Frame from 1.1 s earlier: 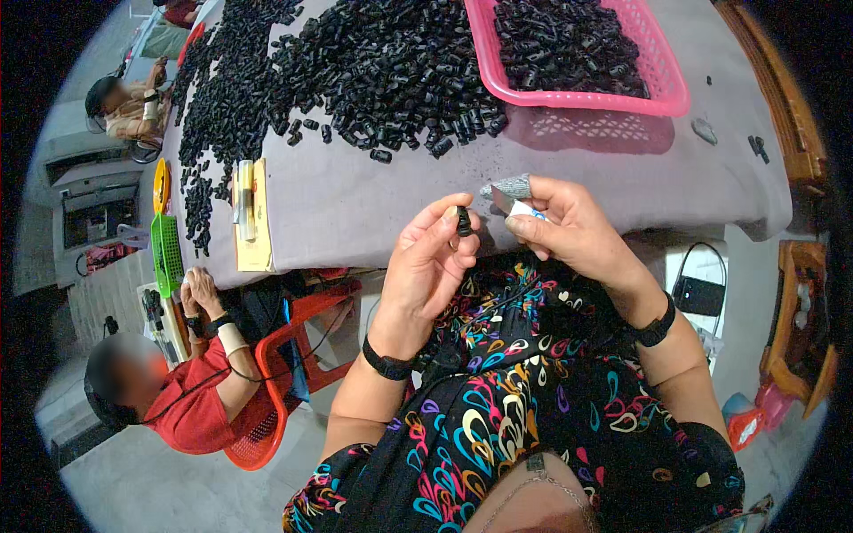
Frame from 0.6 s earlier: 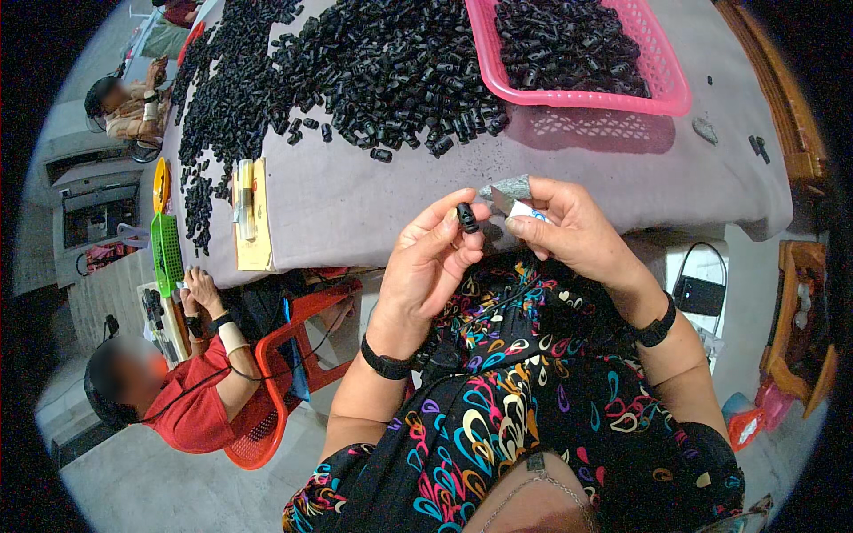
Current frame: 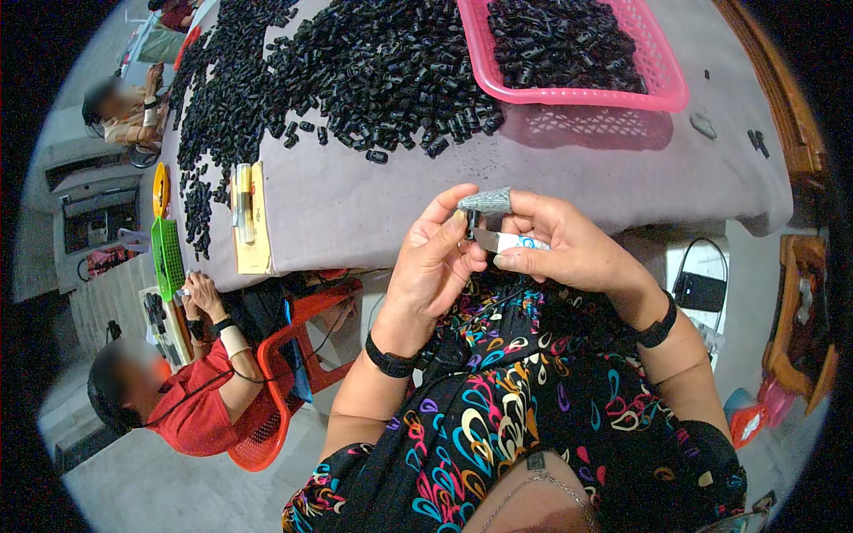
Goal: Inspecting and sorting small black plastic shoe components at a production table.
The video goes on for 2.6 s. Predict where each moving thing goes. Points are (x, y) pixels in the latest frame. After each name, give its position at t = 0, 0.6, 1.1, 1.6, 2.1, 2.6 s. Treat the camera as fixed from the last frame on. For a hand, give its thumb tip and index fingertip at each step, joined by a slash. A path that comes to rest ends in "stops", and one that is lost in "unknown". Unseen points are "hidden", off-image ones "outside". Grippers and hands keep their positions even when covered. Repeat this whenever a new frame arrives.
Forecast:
small black plastic component: (472, 224) (477, 229) (472, 227) (472, 227) (473, 227) (472, 104)
small blade with white and blue handle: (508, 243) (510, 225) (506, 243) (507, 233) (507, 229) (525, 186)
left hand: (456, 213)/(471, 187) (463, 217)/(476, 190) (460, 215)/(471, 190) (458, 217)/(469, 192) (460, 217)/(470, 195) (450, 101)/(463, 83)
right hand: (503, 262)/(474, 222) (501, 244)/(486, 235) (501, 257)/(474, 220) (502, 245)/(479, 226) (500, 246)/(477, 222) (517, 198)/(498, 175)

